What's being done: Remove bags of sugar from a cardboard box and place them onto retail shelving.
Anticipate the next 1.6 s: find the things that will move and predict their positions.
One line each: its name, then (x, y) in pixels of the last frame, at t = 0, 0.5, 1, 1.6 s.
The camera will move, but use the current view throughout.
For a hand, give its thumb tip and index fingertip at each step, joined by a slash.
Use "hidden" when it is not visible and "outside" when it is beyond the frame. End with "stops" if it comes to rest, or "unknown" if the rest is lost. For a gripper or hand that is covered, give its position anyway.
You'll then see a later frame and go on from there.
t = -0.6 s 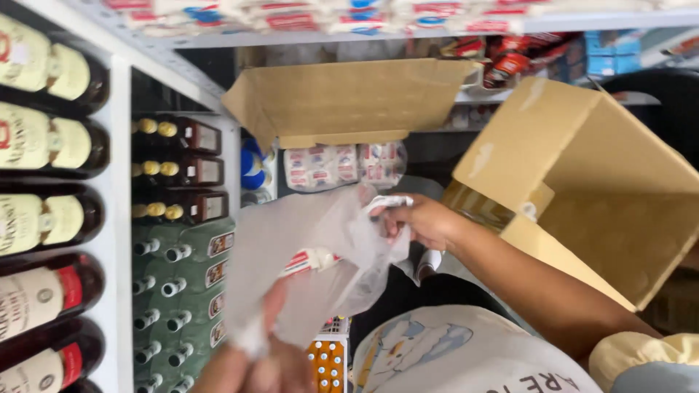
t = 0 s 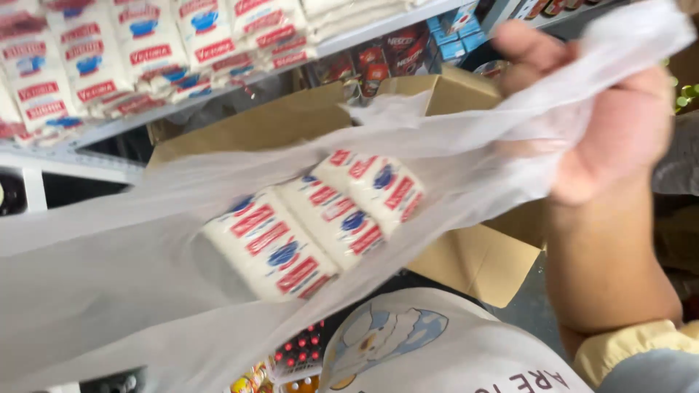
translucent plastic bag of sugar packs: (317, 224) (544, 111) (476, 144) (458, 159)
right hand: (607, 34)/(514, 55) outside (561, 121)/(550, 115) (494, 166)/(498, 152)

